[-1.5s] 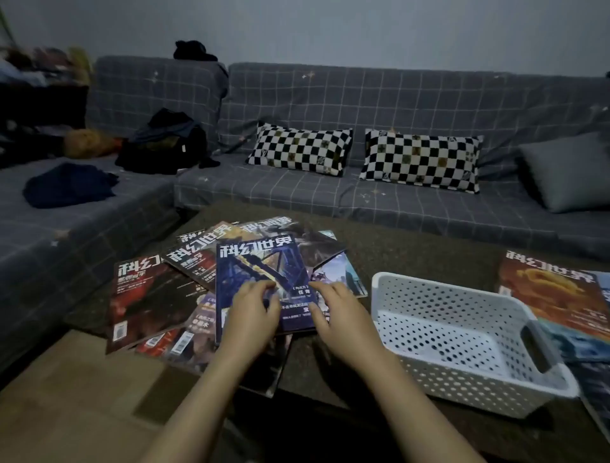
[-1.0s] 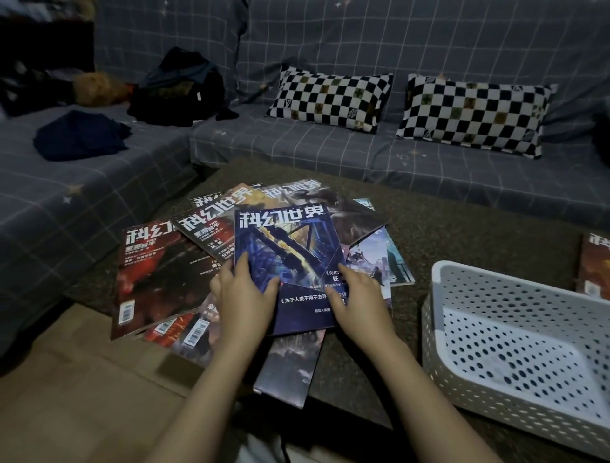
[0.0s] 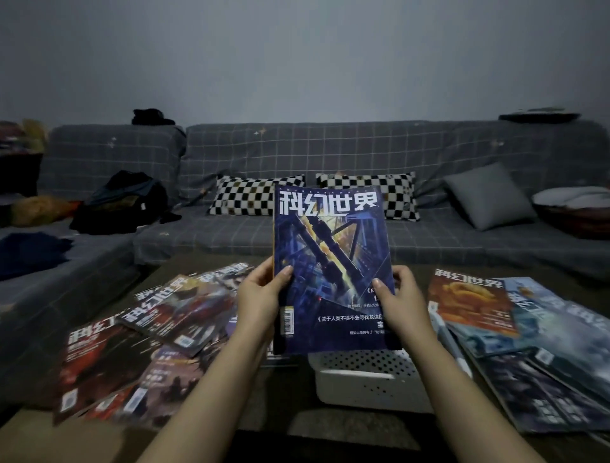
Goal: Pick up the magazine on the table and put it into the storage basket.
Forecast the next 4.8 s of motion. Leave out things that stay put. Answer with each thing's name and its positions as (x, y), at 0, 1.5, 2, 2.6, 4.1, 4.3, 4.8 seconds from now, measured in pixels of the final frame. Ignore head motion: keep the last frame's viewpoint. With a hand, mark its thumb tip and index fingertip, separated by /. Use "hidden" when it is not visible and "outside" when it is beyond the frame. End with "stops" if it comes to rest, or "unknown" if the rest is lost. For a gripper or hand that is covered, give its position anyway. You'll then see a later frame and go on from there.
dark blue magazine with yellow streak: (332, 269) (378, 315) (376, 320) (379, 306) (379, 306) (379, 306) hidden
magazine with red robot and orange corner: (177, 311) (177, 311) (177, 311) (177, 311) (247, 288) (295, 281) (383, 285)
left hand: (291, 270)/(290, 254) (344, 315)/(335, 308) (343, 300)/(329, 291) (246, 281)/(244, 281) (208, 297)/(184, 278) (252, 287)/(239, 263) (347, 292)/(333, 261)
right hand: (373, 277)/(378, 273) (407, 324)/(424, 307) (395, 310)/(410, 297) (270, 275)/(275, 264) (284, 279)/(284, 272) (334, 275)/(336, 263) (422, 297)/(428, 285)

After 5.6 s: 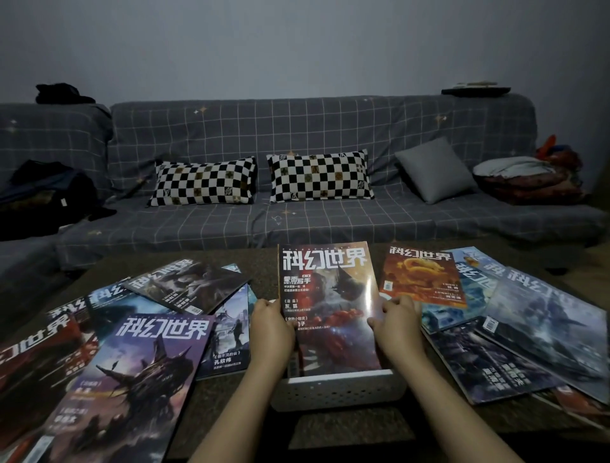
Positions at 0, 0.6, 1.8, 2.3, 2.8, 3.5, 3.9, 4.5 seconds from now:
magazine with red robot and orange corner: (329, 310) (333, 313) (335, 297) (335, 297) (335, 297) (335, 297) (335, 297) hidden
gray magazine with pale figure: (187, 284) (187, 284) (187, 284) (184, 285) (196, 284) (223, 216) (308, 236) (335, 312)
left hand: (292, 318)/(288, 304) (288, 320)/(285, 311) (200, 277)/(212, 284) (172, 287)/(162, 284) (177, 284)/(168, 278) (193, 238)/(175, 207) (260, 235)/(252, 226) (291, 285)/(285, 273)
right hand: (373, 315)/(383, 304) (374, 319)/(380, 316) (231, 275)/(235, 260) (210, 275)/(223, 267) (226, 271)/(242, 266) (266, 206)/(272, 201) (344, 215)/(355, 198) (375, 281)/(376, 265)

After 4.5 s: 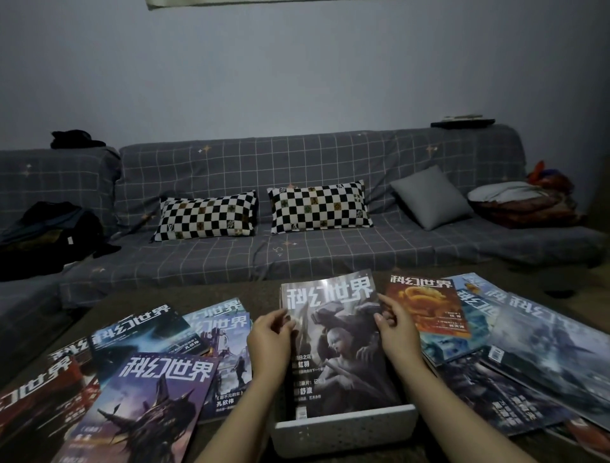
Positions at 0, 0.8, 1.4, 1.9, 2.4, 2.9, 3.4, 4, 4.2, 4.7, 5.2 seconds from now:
purple magazine with spiked statue head: (148, 412) (148, 412) (148, 412) (155, 441) (166, 437) (181, 377) (319, 324) (333, 347) (335, 348) (335, 350) (344, 336)
left hand: (293, 320)/(287, 307) (289, 319)/(280, 310) (171, 368)/(178, 387) (115, 411)/(103, 405) (103, 419)/(93, 408) (104, 363)/(89, 348) (275, 298)/(253, 263) (300, 324)/(277, 296) (305, 330)/(284, 305) (304, 335)/(286, 311) (252, 329)/(247, 315)
right hand: (376, 313)/(376, 296) (369, 321)/(382, 302) (210, 373)/(215, 347) (176, 414)/(195, 392) (190, 416)/(208, 395) (227, 354)/(245, 310) (355, 293)/(365, 260) (365, 318)/(371, 285) (368, 323)/(374, 290) (362, 327)/(373, 302) (292, 327)/(299, 301)

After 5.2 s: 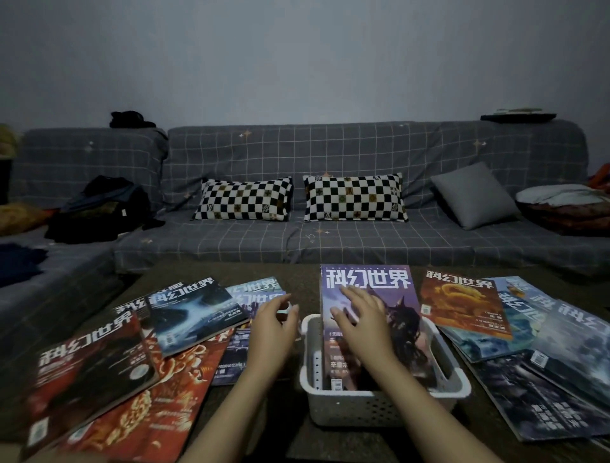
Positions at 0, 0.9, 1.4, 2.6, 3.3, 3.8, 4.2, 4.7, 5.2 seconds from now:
dark teal magazine with blue glow: (194, 314) (191, 313) (204, 309) (376, 320) (370, 328) (374, 324) stops
dark red magazine with black figure: (88, 377) (88, 377) (88, 377) (88, 377) (88, 377) (88, 377) (88, 377) (88, 377) (113, 374)
left hand: (295, 303)/(289, 290) (179, 326)/(160, 317) (169, 323)/(155, 306) (346, 337)/(329, 315) (335, 331)/(328, 323) (329, 321)/(313, 299) (217, 328)/(207, 311) (108, 386)/(89, 384) (91, 398)/(63, 405)
right hand: (333, 306)/(340, 282) (209, 313)/(232, 301) (231, 303)/(246, 297) (413, 342)/(425, 323) (410, 338)/(422, 315) (380, 324)/(393, 296) (242, 330)/(247, 307) (149, 367)/(162, 351) (154, 369)/(159, 364)

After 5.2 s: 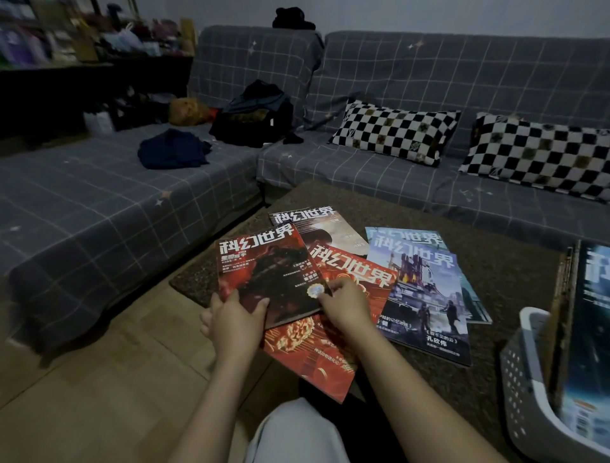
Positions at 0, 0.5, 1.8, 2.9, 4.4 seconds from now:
dark red magazine with black figure: (272, 277) (328, 305) outside outside outside
orange-red magazine with golden dragon: (322, 325) (322, 325) (322, 325) (322, 325) (359, 338)
left hand: (264, 297)/(239, 291) (288, 307)/(273, 295) (605, 354)/(588, 298) (578, 321)/(558, 289) (321, 291)/(306, 266)
right hand: (318, 292)/(322, 289) (392, 341)/(382, 320) outside outside (411, 331)/(417, 302)

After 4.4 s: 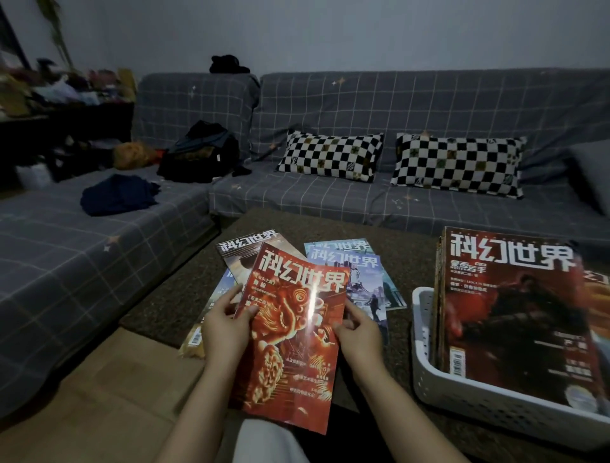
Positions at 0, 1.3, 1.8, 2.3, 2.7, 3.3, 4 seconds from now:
orange-red magazine with golden dragon: (291, 336) (520, 310) (518, 317) (511, 318) (514, 316) (519, 318) (519, 318)
lavender magazine with industrial towers: (360, 284) (360, 284) (360, 284) (360, 284) (360, 284) (360, 284) (337, 298)
left hand: (256, 302)/(242, 283) (466, 291)/(443, 248) (480, 306)/(447, 264) (481, 309)/(451, 261) (474, 290)/(451, 258) (338, 277)/(333, 268) (315, 297)/(303, 285)
right hand: (335, 322)/(339, 298) (574, 287)/(591, 250) (577, 304)/(598, 274) (566, 305)/(590, 277) (559, 290)/(588, 258) (361, 271)/(371, 253) (352, 305)/(369, 294)

